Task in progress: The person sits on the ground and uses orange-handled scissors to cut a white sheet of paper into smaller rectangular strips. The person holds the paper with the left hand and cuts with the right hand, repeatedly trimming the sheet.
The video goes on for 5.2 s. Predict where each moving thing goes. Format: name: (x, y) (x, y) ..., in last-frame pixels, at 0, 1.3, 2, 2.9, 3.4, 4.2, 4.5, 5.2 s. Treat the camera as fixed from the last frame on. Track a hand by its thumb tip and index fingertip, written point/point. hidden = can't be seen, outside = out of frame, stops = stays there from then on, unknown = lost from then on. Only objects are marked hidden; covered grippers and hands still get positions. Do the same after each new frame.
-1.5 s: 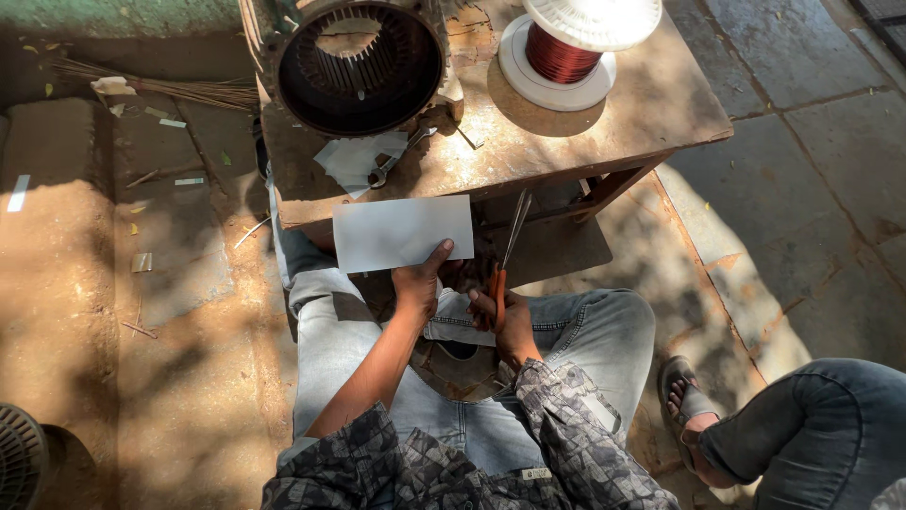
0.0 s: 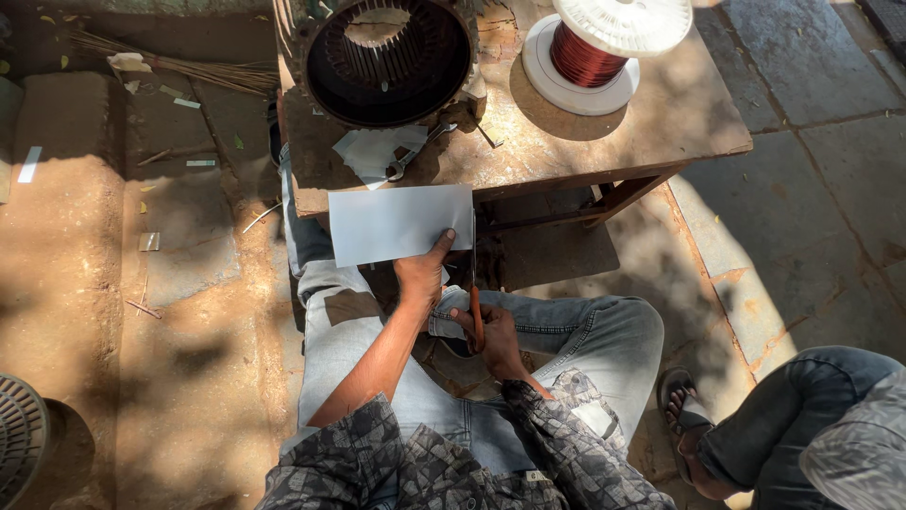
large white paper sheet: (401, 224) (425, 237) (433, 243) (420, 237) (505, 243) (566, 246) (554, 252) (529, 249)
orange-handled scissors: (474, 288) (491, 282) (498, 276) (555, 263) (546, 254) (587, 285) (576, 283) (559, 279)
small white paper strip: hidden hidden hidden hidden (453, 258) (477, 277) (491, 253) (486, 261)
left hand: (450, 232)/(442, 224) (472, 251)/(461, 245) (477, 260)/(467, 252) (467, 249)/(455, 240) (477, 268)/(472, 261) (468, 256)/(490, 264) (496, 256)/(496, 245) (482, 253)/(480, 246)
right hand: (454, 312)/(467, 330) (467, 304)/(475, 321) (476, 299)/(480, 315) (523, 277)/(515, 272) (511, 276)/(514, 281) (541, 276)/(545, 274) (530, 281)/(533, 276) (507, 287)/(513, 283)

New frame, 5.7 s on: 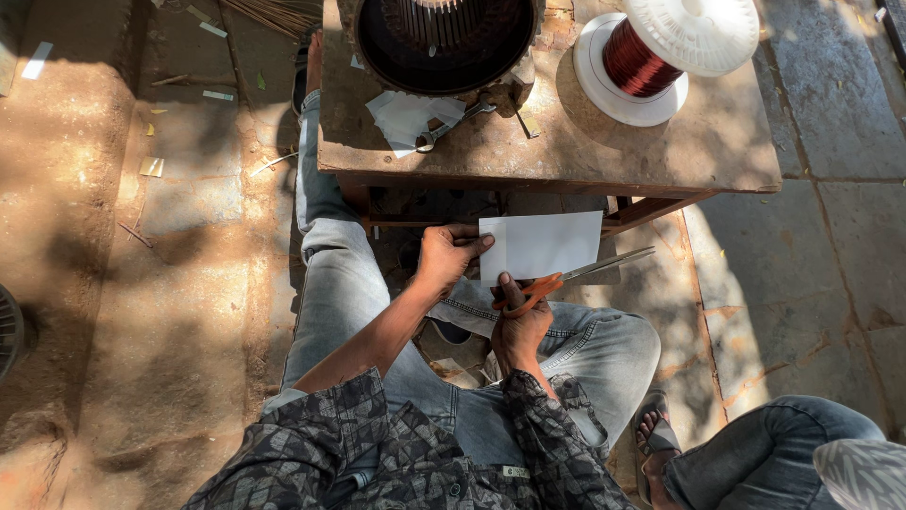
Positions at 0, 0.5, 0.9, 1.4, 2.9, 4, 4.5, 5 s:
large white paper sheet: (539, 246) (536, 247) (536, 246) (535, 246) (467, 179) (469, 190) (484, 197) (486, 198)
orange-handled scissors: (559, 279) (558, 278) (557, 279) (557, 279) (461, 282) (460, 275) stops
small white paper strip: (491, 249) (490, 249) (491, 250) (490, 250) (424, 189) (424, 200) (439, 208) (440, 209)
left hand: (489, 239)/(487, 233) (489, 239)/(487, 233) (488, 240)/(486, 233) (489, 240)/(487, 233) (430, 197)/(426, 198) (428, 205)/(426, 205) (442, 213)/(439, 213) (444, 213)/(440, 214)
right hand: (508, 278)/(514, 276) (507, 278)/(514, 277) (507, 278)/(515, 277) (506, 279)/(513, 276) (456, 307)/(452, 324) (451, 298)/(449, 317) stops

